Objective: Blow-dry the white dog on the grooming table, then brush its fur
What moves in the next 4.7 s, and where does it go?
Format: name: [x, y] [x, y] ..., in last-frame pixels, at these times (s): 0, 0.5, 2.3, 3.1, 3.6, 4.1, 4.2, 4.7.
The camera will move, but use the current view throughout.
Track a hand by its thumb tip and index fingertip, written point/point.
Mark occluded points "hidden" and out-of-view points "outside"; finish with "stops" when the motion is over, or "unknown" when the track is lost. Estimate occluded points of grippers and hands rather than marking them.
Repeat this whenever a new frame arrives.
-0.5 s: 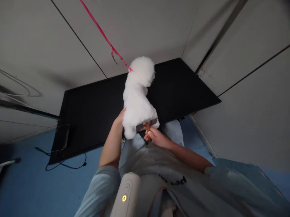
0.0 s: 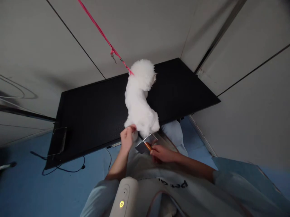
slicker brush with wooden handle: [147, 145] [165, 143] [207, 115] [166, 126] [162, 128] [180, 125] [161, 125] [173, 119]
fluffy white dog: [139, 99] [137, 97] stops
left hand: [127, 123]/[133, 125] [143, 123]/[147, 125] [151, 117]/[158, 117] [161, 129]/[163, 131] [150, 131]/[149, 129] [153, 120]/[154, 120] [153, 120]/[156, 120] [152, 117]/[157, 117]
right hand: [147, 145]/[151, 149] [168, 155]/[168, 151] [201, 118]/[202, 120] [172, 122]/[174, 122] [165, 123]/[165, 125] [177, 123]/[178, 125] [170, 122]/[171, 123] [174, 116]/[175, 118]

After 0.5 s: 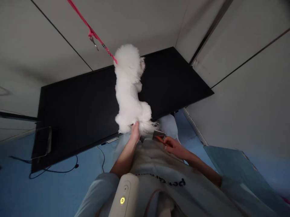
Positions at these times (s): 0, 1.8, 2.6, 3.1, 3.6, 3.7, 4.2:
slicker brush with wooden handle: [159, 139] [201, 109] [160, 122] [156, 124] [175, 121] [155, 121] [167, 114]
left hand: [136, 120]/[141, 121] [144, 113]/[151, 112] [156, 125]/[158, 127] [144, 127]/[143, 125] [147, 116]/[148, 116] [146, 116]/[149, 116] [145, 113]/[150, 112]
right hand: [162, 151]/[163, 146] [195, 112]/[196, 115] [166, 117]/[168, 118] [159, 119]/[159, 121] [171, 118]/[172, 120] [164, 117]/[165, 118] [168, 111]/[169, 113]

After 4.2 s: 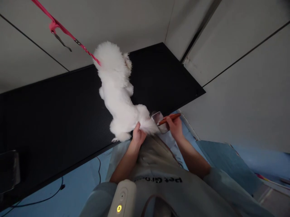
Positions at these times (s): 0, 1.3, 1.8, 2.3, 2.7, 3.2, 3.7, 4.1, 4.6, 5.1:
slicker brush with wooden handle: [163, 121] [189, 112] [156, 128] [177, 121] [186, 118] [170, 120] [169, 122] [175, 123] [199, 119] [173, 131]
left hand: [139, 120]/[144, 118] [139, 120]/[148, 121] [140, 119]/[151, 120] [141, 120]/[152, 120] [142, 121]/[150, 119] [144, 123]/[150, 120] [142, 122]/[151, 121] [144, 121]/[151, 119] [147, 121]/[155, 119] [153, 123]/[160, 121]
right hand: [164, 118]/[165, 119] [179, 114]/[180, 115] [169, 121]/[170, 121] [183, 118]/[183, 118] [184, 117]/[185, 118] [172, 118]/[172, 117] [174, 118]/[175, 118] [179, 120]/[181, 119] [192, 121]/[194, 121] [187, 125]/[188, 124]

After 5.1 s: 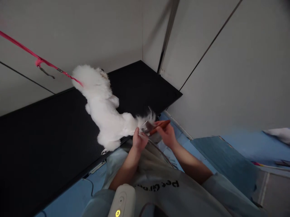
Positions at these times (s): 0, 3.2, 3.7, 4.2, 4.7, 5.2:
slicker brush with wooden handle: [154, 129] [153, 120] [139, 131] [147, 128] [156, 125] [149, 130]
left hand: [138, 126]/[144, 124] [127, 127]/[133, 126] [126, 126]/[134, 126] [130, 126]/[137, 126] [130, 126]/[138, 126] [135, 128]/[141, 126]
right hand: [163, 121]/[165, 121] [149, 120]/[150, 119] [148, 124]/[149, 124] unknown

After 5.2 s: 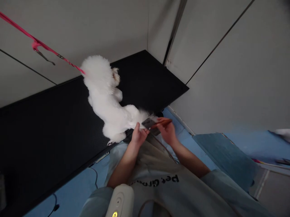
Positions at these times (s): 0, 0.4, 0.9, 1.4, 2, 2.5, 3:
slicker brush with wooden handle: [154, 125] [171, 120] [167, 125] [171, 123] [153, 127] [130, 131] [127, 119]
left hand: [139, 122]/[145, 121] [138, 124]/[144, 121] [144, 123]/[150, 120] [145, 122]/[150, 122] [140, 126]/[137, 127] [108, 113]/[117, 112] unknown
right hand: [161, 123]/[162, 122] [172, 122]/[173, 121] [174, 122]/[175, 121] [168, 119]/[167, 114] [149, 128]/[152, 133] [129, 133]/[133, 134] [132, 115]/[131, 115]

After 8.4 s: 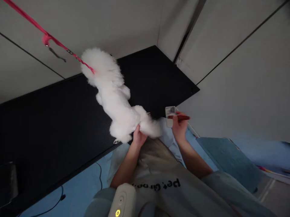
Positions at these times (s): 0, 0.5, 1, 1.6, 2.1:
slicker brush with wooden handle: [174, 117] [156, 127] [160, 124] [164, 125] [165, 120]
left hand: [139, 123]/[144, 121] [139, 122]/[148, 120] [140, 123]/[146, 119] [141, 121]/[150, 122] [144, 123]/[150, 121]

